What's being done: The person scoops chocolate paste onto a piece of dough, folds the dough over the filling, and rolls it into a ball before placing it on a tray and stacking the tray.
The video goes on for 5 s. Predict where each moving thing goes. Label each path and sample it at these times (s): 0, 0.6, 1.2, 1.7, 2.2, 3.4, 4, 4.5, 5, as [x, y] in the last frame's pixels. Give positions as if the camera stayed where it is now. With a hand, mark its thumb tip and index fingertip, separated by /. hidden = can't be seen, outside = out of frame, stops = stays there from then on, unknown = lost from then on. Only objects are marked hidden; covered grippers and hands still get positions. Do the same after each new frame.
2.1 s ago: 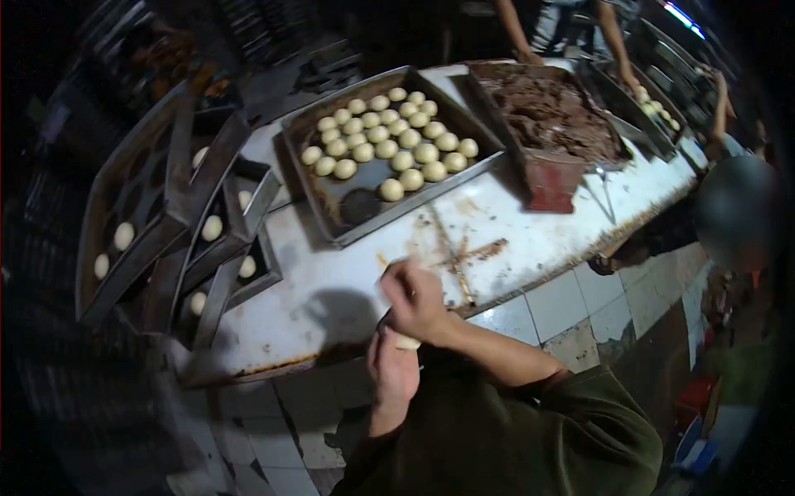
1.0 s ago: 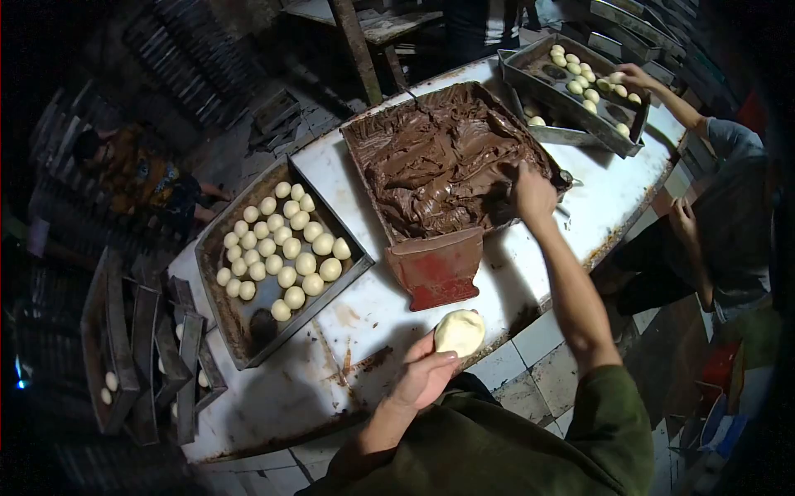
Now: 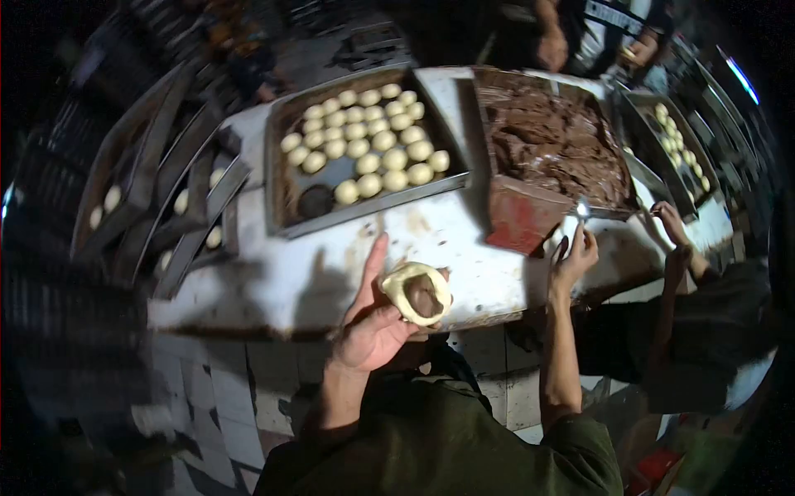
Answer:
pale dough ball: [417, 294] [239, 404] [196, 335] [188, 284] [145, 286] [132, 180] stops
pale dough ball: [347, 192] [347, 192] [347, 192] [347, 192] [347, 192] [347, 192] [350, 186] [363, 261] [383, 360]
left hand: [394, 309]/[388, 237] [233, 400]/[234, 392] [183, 324]/[186, 316] [175, 275]/[178, 265] [131, 286]/[134, 273] [87, 306]/[112, 269] [202, 312]/[214, 289] [275, 335]/[286, 316] [387, 366]/[397, 346]
right hand: [568, 238]/[579, 220] [240, 423]/[228, 416] [192, 346]/[185, 333] [188, 294]/[184, 284] [138, 287]/[134, 275] [118, 187]/[122, 173] [333, 185]/[330, 175] [262, 351]/[262, 336] [582, 232]/[592, 226]

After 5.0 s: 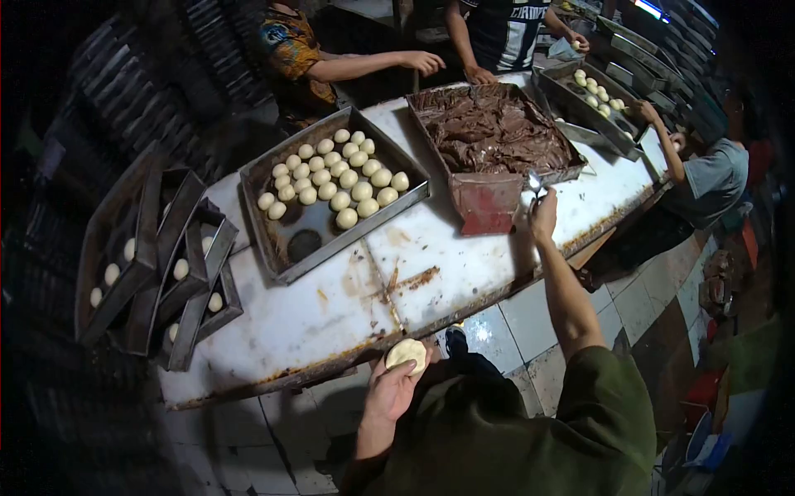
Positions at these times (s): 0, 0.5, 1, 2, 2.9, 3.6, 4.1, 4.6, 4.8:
pale dough ball: [406, 357] [527, 260] [459, 182] [353, 406] [228, 401] [199, 405] [194, 431] [218, 376] [219, 351]
metal spoon: [535, 192] [537, 151] [502, 162] [545, 202] stops
left hand: [412, 355]/[415, 336] [526, 251]/[530, 239] [458, 172]/[460, 165] [330, 445]/[311, 382] [216, 422]/[203, 388] [167, 395]/[174, 388] [159, 430]/[161, 411] [191, 388]/[191, 360] [197, 358]/[190, 336]
right hand: [538, 196]/[545, 188] [539, 153]/[538, 146] [515, 157]/[507, 153] [321, 371]/[320, 367] [223, 410]/[203, 401] [200, 427]/[194, 424] [180, 429]/[172, 423] [202, 382]/[195, 368] [217, 372]/[203, 350]

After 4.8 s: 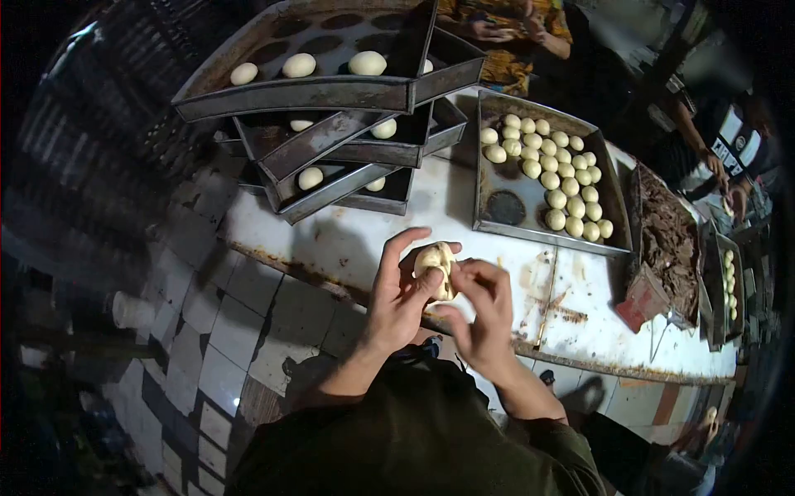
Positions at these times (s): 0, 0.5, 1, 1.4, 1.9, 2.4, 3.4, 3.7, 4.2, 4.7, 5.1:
pale dough ball: [434, 268] [409, 252] [243, 177] [205, 158] [179, 108] [269, 48] stops
pale dough ball: [555, 219] [555, 219] [555, 219] [555, 219] [555, 219] [555, 219] [570, 224] [546, 323] [605, 370] [647, 348] [634, 283]
metal spoon: [663, 332] [663, 332] [663, 332] [663, 332] [663, 332] [663, 332] [663, 332] [663, 332] [666, 324] [665, 289] [671, 279]
left hand: [436, 272]/[436, 235] [397, 239]/[404, 213] [200, 176]/[218, 153] [171, 141]/[186, 135] [133, 135]/[171, 86] [152, 188]/[186, 149] [464, 320]/[473, 311] [518, 325]/[530, 312] [600, 365]/[608, 358] [645, 356]/[650, 341] [637, 270]/[637, 272]
right hand: [437, 299]/[454, 270] [401, 288]/[420, 267] [234, 199]/[225, 175] [191, 164]/[186, 146] [162, 124]/[152, 103] [247, 47]/[258, 38] [566, 224]/[565, 221] [550, 352]/[550, 342] [669, 330]/[682, 329] [678, 302]/[686, 283] [684, 283]/[685, 277]

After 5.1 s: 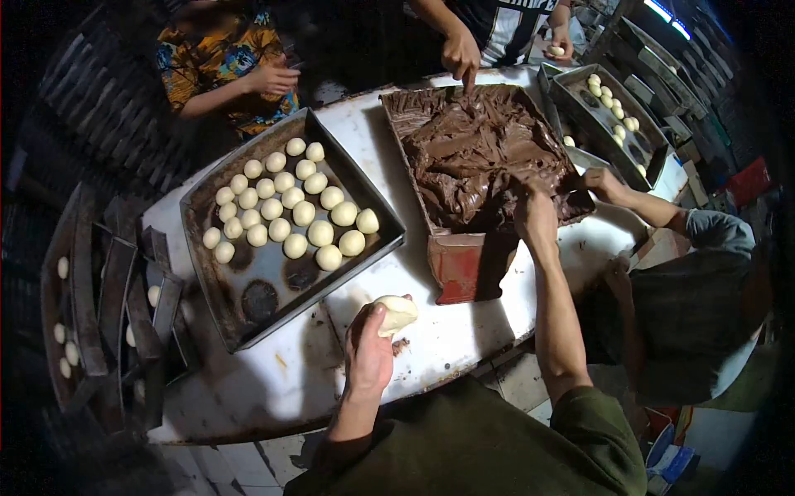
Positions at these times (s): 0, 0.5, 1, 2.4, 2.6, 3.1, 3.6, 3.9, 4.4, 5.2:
pale dough ball: [393, 315] [417, 266] [383, 357] [197, 489] [181, 478] [127, 473] [81, 450] hidden [64, 316] [65, 313]
pale dough ball: [280, 229] [280, 229] [280, 229] [280, 229] [280, 229] [280, 229] hidden hidden hidden [257, 239]
metal spoon: [517, 188] [442, 264] [535, 250] hidden hidden hidden hidden hidden hidden [535, 265]
left hand: [380, 304]/[396, 291] [365, 276]/[402, 250] [371, 384]/[380, 339] outside/[173, 487] [174, 491]/[170, 484] [121, 486]/[115, 472] unknown
right hand: [527, 195]/[525, 184] [462, 274]/[454, 257] [529, 268]/[538, 250] outside [179, 483]/[173, 477] [131, 481]/[123, 471] [89, 464]/[79, 456] unknown

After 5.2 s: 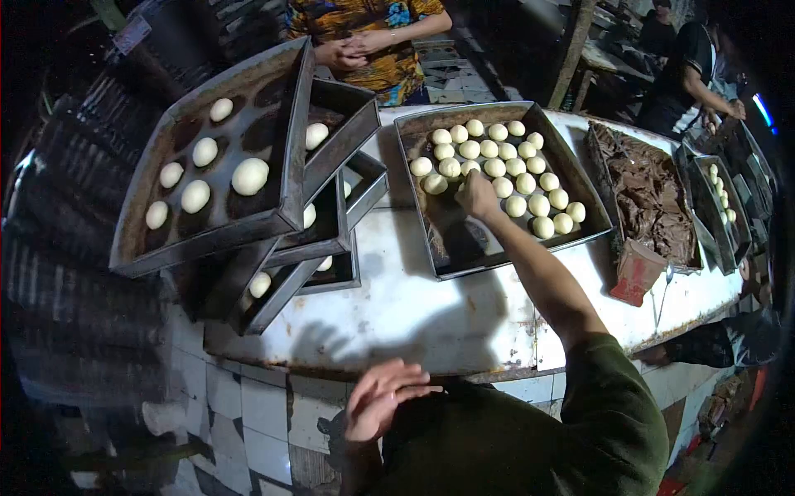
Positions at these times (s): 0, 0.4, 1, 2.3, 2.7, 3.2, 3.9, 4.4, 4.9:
pale dough ball: [470, 187] [428, 405] [597, 399] [669, 260] [637, 313] [468, 459] [330, 422] [262, 374] [166, 379]
metal spoon: [666, 289] [666, 289] [666, 289] [660, 263] [677, 279] [671, 293] stops
left hand: [389, 391]/[400, 359] [427, 402]/[435, 387] [597, 409]/[614, 382] [670, 261]/[674, 250] [648, 318]/[646, 290] [461, 469]/[470, 450] [308, 432]/[311, 426] [237, 387]/[239, 369] [143, 373]/[146, 361]
right hand: [461, 194]/[470, 181] [450, 442]/[449, 429] [666, 305]/[679, 301] [673, 280]/[680, 261] [676, 288]/[683, 275] [477, 479]/[475, 476] [317, 428]/[324, 421] [250, 378]/[259, 370] [149, 372]/[151, 363]

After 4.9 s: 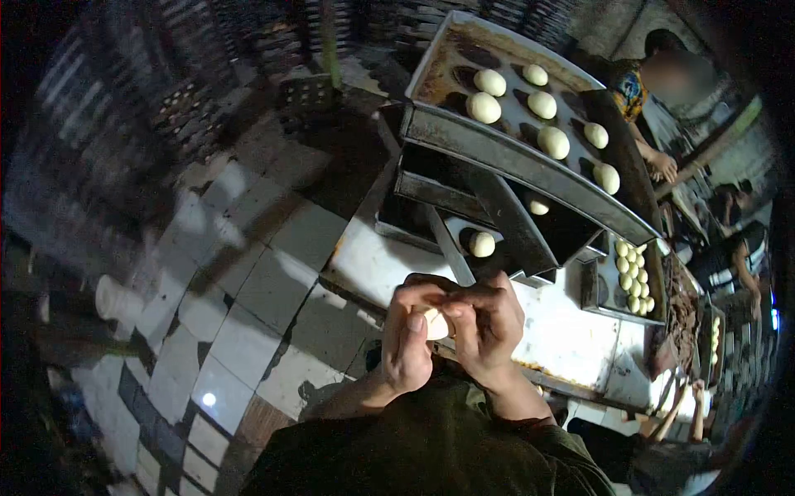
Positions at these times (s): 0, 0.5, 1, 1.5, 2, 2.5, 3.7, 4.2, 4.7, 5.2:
pale dough ball: [434, 324] [439, 276] [452, 258] [426, 244] [444, 142] [470, 30] [493, 52] stops
pale dough ball: hidden hidden hidden hidden hidden hidden [594, 240] [593, 411] [635, 401] [668, 390]
metal spoon: [672, 382] [672, 382] [672, 382] [672, 382] [672, 382] [672, 382] [672, 382] [672, 382] [676, 378] [676, 350]
left hand: [423, 305]/[432, 285] [419, 224]/[440, 225] [438, 193]/[469, 203] [397, 169]/[436, 189] [309, 122]/[420, 101] [278, 289]/[299, 270] [613, 375]/[614, 368] [584, 399]/[589, 396] [642, 395]/[643, 390] [670, 399]/[673, 384]
right hand: [441, 308]/[458, 295] [460, 226]/[479, 216] [437, 186]/[489, 151] [409, 193]/[452, 135] [408, 144]/[395, 87] [460, 25]/[472, 28] [596, 246]/[598, 237] [609, 436]/[611, 430] [677, 378]/[685, 381] [684, 362]/[688, 352]

